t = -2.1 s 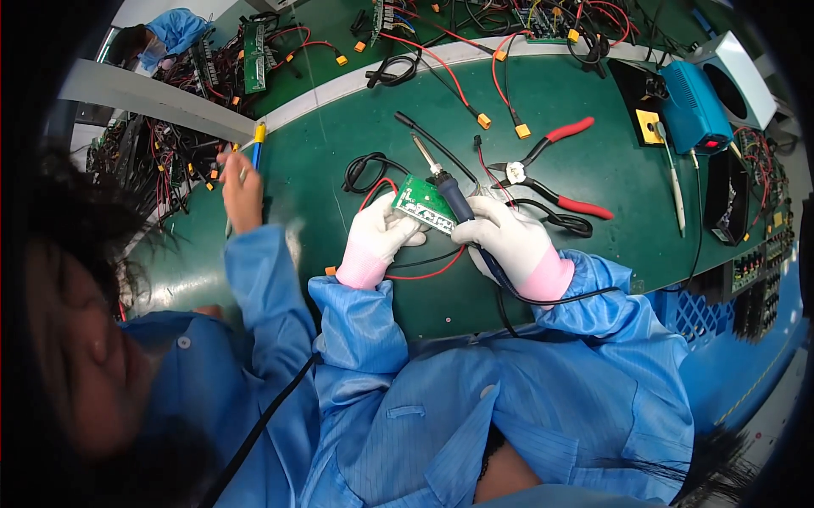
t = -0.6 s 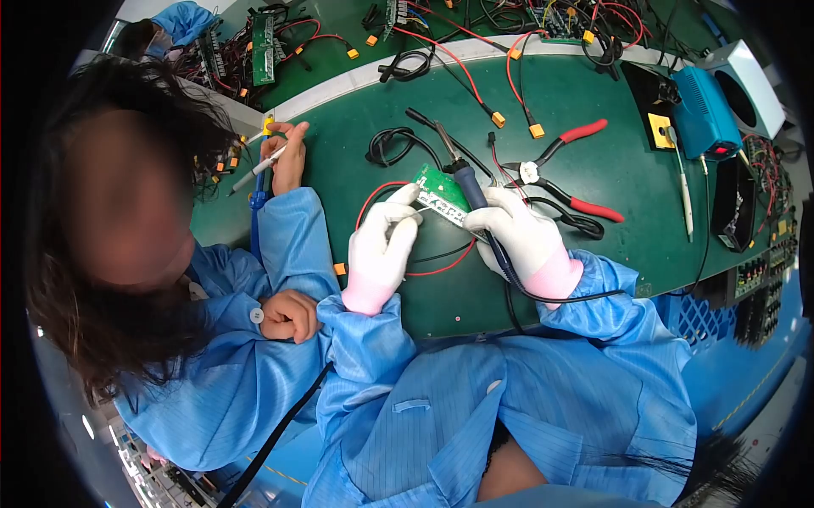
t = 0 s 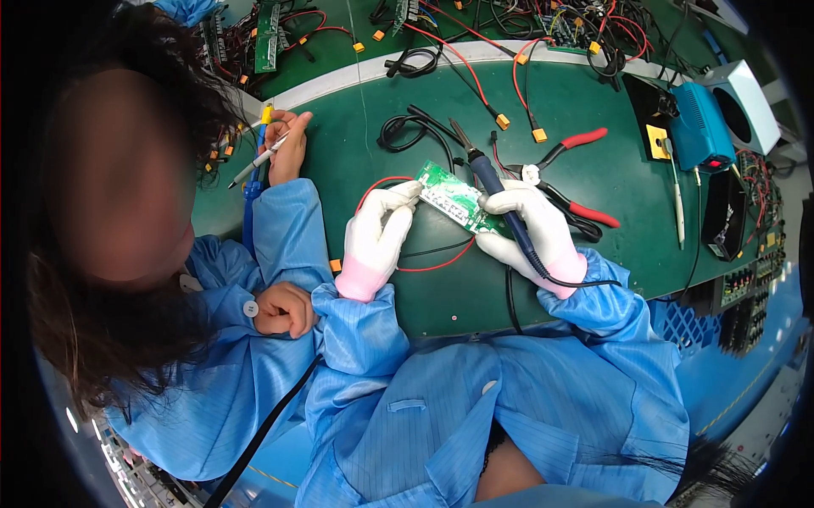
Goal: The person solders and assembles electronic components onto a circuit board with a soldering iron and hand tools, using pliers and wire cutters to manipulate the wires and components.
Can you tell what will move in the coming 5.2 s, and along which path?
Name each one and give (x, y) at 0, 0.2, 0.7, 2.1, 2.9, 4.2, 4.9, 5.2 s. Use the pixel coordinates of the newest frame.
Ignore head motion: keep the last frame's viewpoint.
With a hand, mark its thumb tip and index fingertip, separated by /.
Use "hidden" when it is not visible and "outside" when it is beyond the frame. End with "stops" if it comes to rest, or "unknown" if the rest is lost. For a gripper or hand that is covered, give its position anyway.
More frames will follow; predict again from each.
dark blue soldering iron: (490, 180) (501, 182) (512, 209) (509, 201) (506, 211) stops
left hand: (405, 215)/(410, 204) (403, 214)/(409, 204) (391, 214)/(398, 204) (398, 207)/(404, 197) (390, 202)/(395, 193) (393, 202)/(399, 189) (400, 203)/(406, 183) (404, 204)/(409, 182)
right hand: (491, 238)/(491, 208) (501, 232)/(503, 204) (526, 227)/(524, 195) (533, 217)/(516, 193) (540, 211)/(516, 199) (536, 212)/(513, 199) (528, 226)/(509, 207) (529, 226)/(510, 209)

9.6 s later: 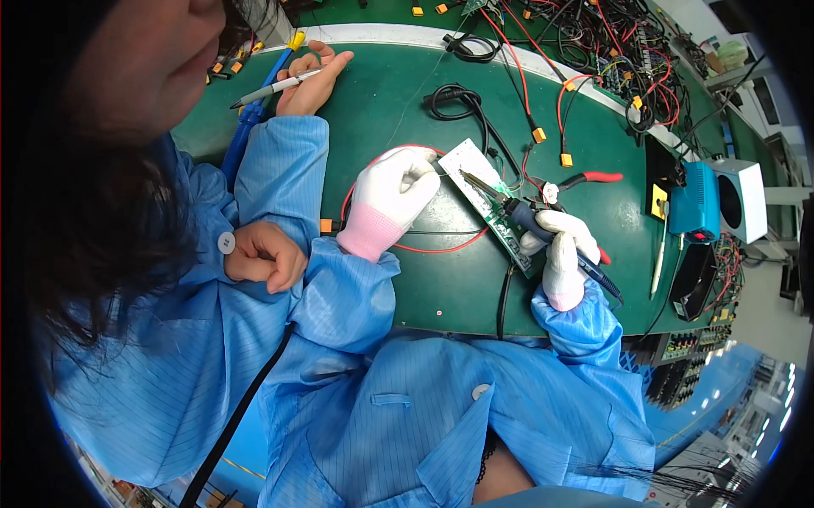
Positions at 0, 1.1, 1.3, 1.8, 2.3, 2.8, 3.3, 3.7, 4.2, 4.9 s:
dark blue soldering iron: (528, 218) (529, 219) (529, 220) (544, 210) (548, 208) (544, 208) (543, 207) (546, 204) (535, 208) (539, 197)
thin solder wire: (401, 114) hidden hidden hidden (389, 105) (389, 99) (394, 100) (402, 101) (394, 104) (426, 95)
left hand: (430, 183)/(431, 178) (439, 164)/(439, 162) (439, 163)/(439, 162) (434, 167)/(434, 162) (425, 172)/(424, 167) (425, 175)/(425, 168) (426, 175)/(425, 169) (431, 177)/(433, 169) (420, 183)/(422, 175) (447, 174)/(447, 164)
right hand: (557, 234)/(542, 213) (558, 234)/(542, 216) (560, 236)/(543, 215) (566, 242)/(552, 212) (557, 251)/(550, 221) (551, 253)/(548, 223) (542, 250)/(540, 222) (544, 247)/(544, 216) (513, 255)/(530, 218) (510, 243)/(534, 208)

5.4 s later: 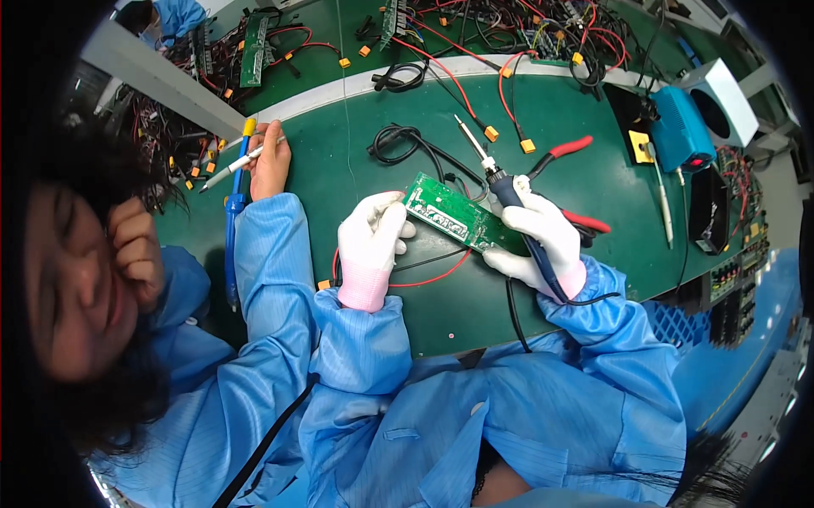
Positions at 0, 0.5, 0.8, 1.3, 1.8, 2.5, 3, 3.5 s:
green circuit board with wires: (473, 225) (468, 232) (468, 232) (471, 232) (473, 231) (446, 225) (445, 222) (461, 227)
dark blue soldering iron: (509, 198) (510, 203) (507, 201) (506, 197) (505, 196) (525, 217) (518, 219) (517, 219)
thin solder wire: (348, 146) (338, 148) (337, 151) (343, 146) (348, 142) (321, 138) (319, 137) hidden
left hand: (396, 210)/(401, 201) (389, 214)/(393, 200) (386, 215)/(391, 200) (384, 213)/(388, 199) (386, 213)/(392, 202) (356, 196)/(361, 186) (356, 193)/(359, 183) unknown
right hand: (498, 251)/(505, 213) (505, 250)/(513, 218) (505, 248)/(510, 215) (502, 243)/(505, 209) (499, 246)/(503, 210) (519, 271)/(529, 234) (513, 268)/(518, 232) (515, 270)/(516, 235)

